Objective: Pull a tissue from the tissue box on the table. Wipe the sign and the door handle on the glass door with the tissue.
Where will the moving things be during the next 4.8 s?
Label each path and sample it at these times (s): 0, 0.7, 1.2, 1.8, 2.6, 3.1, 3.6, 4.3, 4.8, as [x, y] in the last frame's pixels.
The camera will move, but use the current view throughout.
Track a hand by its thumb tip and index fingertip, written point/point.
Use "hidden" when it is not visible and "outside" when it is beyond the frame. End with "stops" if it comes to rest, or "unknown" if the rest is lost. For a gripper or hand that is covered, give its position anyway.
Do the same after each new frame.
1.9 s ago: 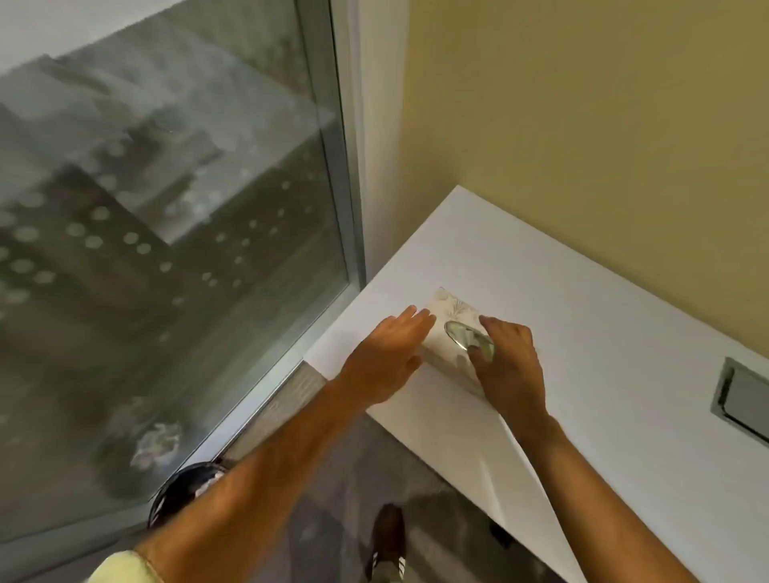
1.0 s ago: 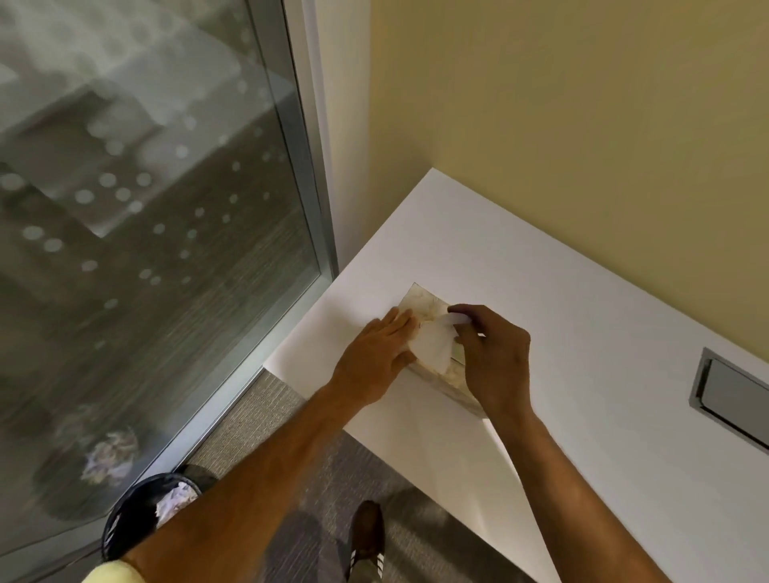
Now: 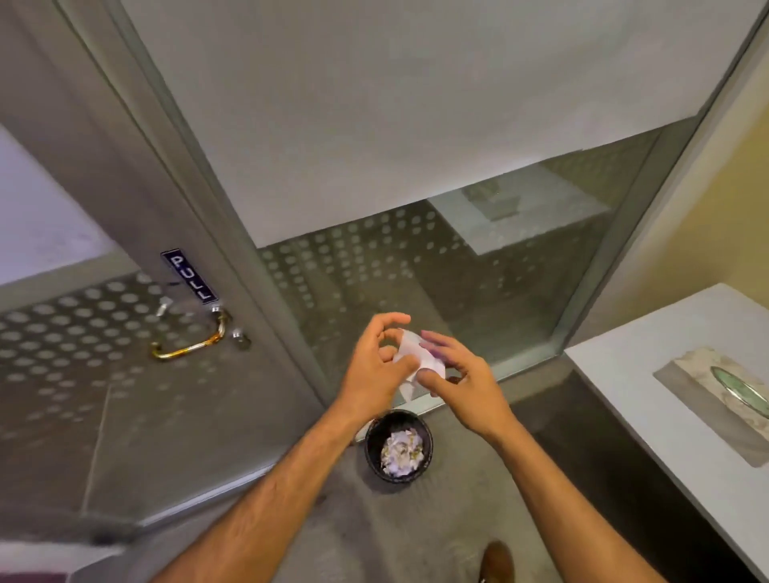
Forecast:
white paper tissue: [417, 362] [221, 317] [189, 291] [167, 288] [180, 299] [173, 295] [171, 302] [215, 308] [205, 323]
left hand: [409, 367]/[410, 326] [172, 293]/[175, 251] [132, 268]/[157, 237] [133, 275]/[156, 238] stops
right hand: [420, 369]/[416, 351] [231, 315]/[235, 299] [196, 288]/[195, 284] [173, 286]/[169, 283] [184, 298]/[184, 296] [176, 293]/[175, 291] [177, 296]/[177, 294] [211, 307]/[220, 300] [210, 318]/[213, 319]

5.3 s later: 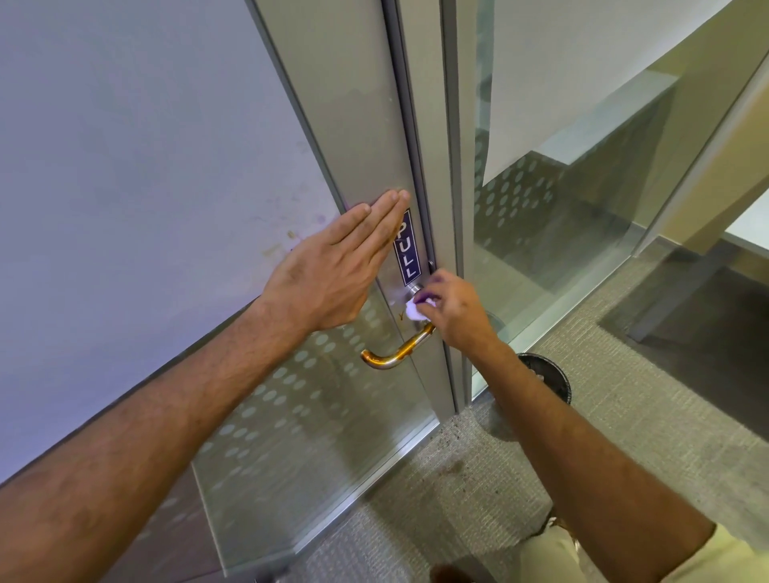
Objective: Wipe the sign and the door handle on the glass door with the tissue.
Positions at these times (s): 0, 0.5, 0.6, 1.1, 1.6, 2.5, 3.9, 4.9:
white paper tissue: [417, 309] [420, 308] [421, 315] [426, 329] [418, 347] hidden [444, 339] [384, 339]
right hand: [418, 302]/[419, 303] [421, 304]/[431, 297] [427, 305]/[431, 306] [430, 322]/[417, 319] [409, 348]/[404, 337] [381, 372]/[364, 365] [449, 329]/[443, 321] [383, 332]/[386, 325]

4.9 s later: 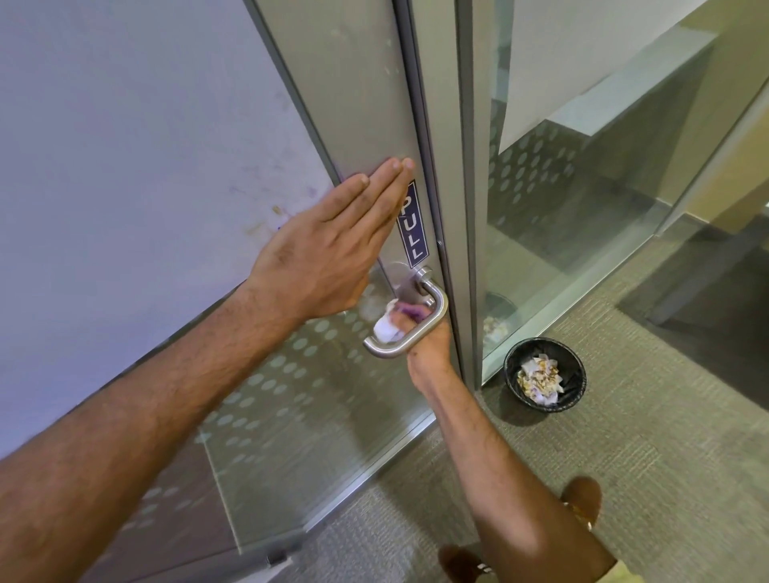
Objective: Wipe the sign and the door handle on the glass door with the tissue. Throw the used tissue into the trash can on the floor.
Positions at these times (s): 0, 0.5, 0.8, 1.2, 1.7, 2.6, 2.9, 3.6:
white paper tissue: [388, 325] [453, 290] [446, 293] [435, 337] [365, 343] [388, 315] [466, 303] [598, 332]
left hand: [371, 239]/[404, 163] [370, 241]/[406, 164] [370, 240]/[403, 163] [371, 241]/[404, 163] [374, 243]/[405, 164] [369, 243]/[406, 167] [365, 239]/[396, 163] [549, 341]/[515, 310]
right hand: [387, 318]/[390, 310] [455, 292]/[454, 278] [451, 293]/[443, 283] [440, 335]/[439, 328] [366, 333]/[360, 331] [389, 306]/[383, 301] [475, 297]/[472, 285] [587, 321]/[579, 321]

